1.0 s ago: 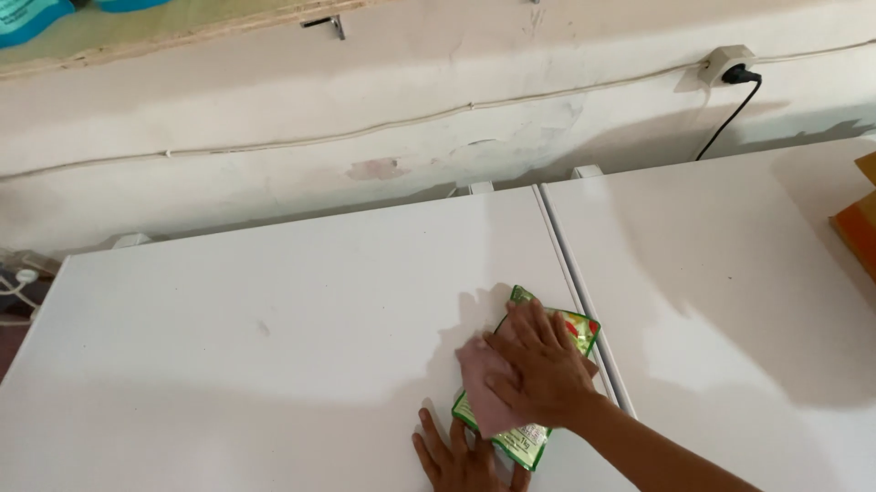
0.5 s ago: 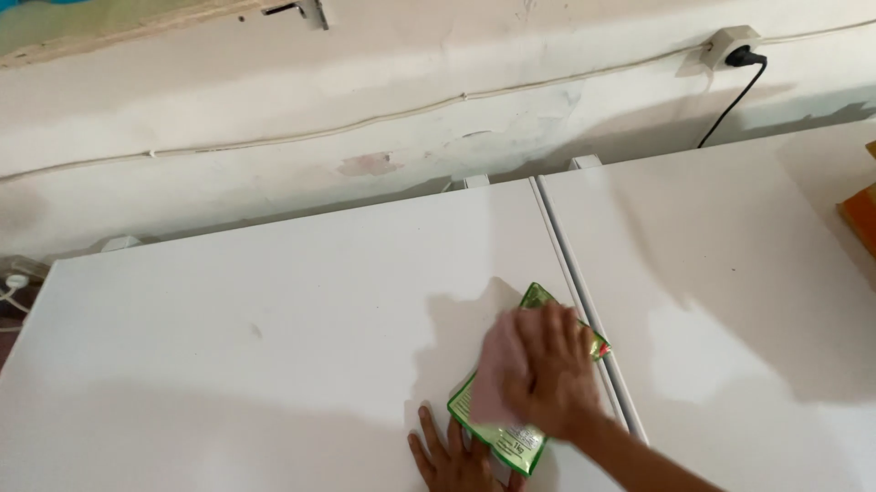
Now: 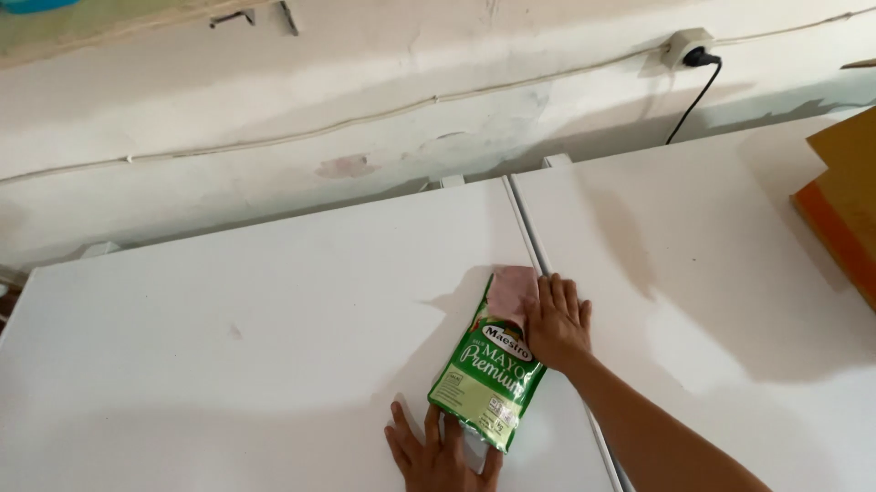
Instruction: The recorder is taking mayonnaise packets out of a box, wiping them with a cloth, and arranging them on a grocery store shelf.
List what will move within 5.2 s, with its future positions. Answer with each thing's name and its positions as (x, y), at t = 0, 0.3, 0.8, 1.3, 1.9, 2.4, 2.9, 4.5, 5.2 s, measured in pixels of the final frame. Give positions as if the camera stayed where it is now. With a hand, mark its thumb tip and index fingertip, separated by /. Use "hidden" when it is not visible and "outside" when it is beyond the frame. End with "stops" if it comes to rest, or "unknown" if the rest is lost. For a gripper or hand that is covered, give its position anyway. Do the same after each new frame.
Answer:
green Maestro mayonnaise pouch: (494, 365) (496, 354) (483, 362) (480, 370) (486, 359) (488, 371) (477, 372) (694, 174) hidden
pink cloth: (513, 294) (557, 298) (446, 406) (470, 345) (479, 291) (502, 283) (507, 296) outside hidden
left hand: (494, 439)/(446, 398) (510, 438)/(487, 419) (433, 414)/(457, 410) (454, 415)/(476, 425) (461, 417)/(477, 411) (454, 423)/(470, 414) (448, 424)/(461, 415) unknown
right hand: (532, 298)/(548, 274) (583, 294)/(572, 284) (449, 437)/(422, 414) (462, 348)/(441, 335) (450, 339)/(461, 300) (455, 314)/(468, 279) (475, 316)/(479, 287) outside/(704, 115) unknown

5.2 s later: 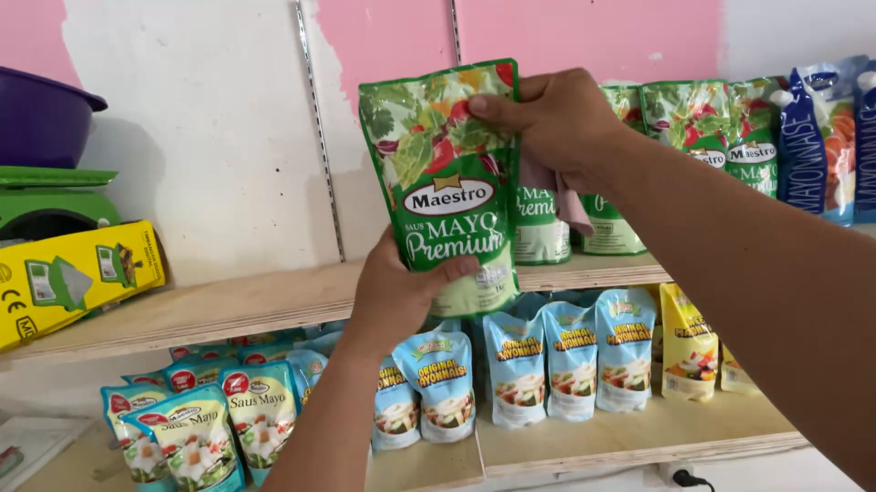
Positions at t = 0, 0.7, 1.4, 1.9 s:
green Maestro mayonnaise pouch: (446, 194) (425, 187) (420, 191) (418, 189)
pink cloth: (558, 191) (629, 241) (690, 283) (696, 284)
left hand: (475, 262)/(451, 226) (439, 219)/(432, 205) (439, 229)/(421, 205) (444, 241)/(374, 206)
right hand: (477, 102)/(479, 123) (506, 124)/(501, 89) (578, 276)/(558, 254) (590, 272)/(575, 253)

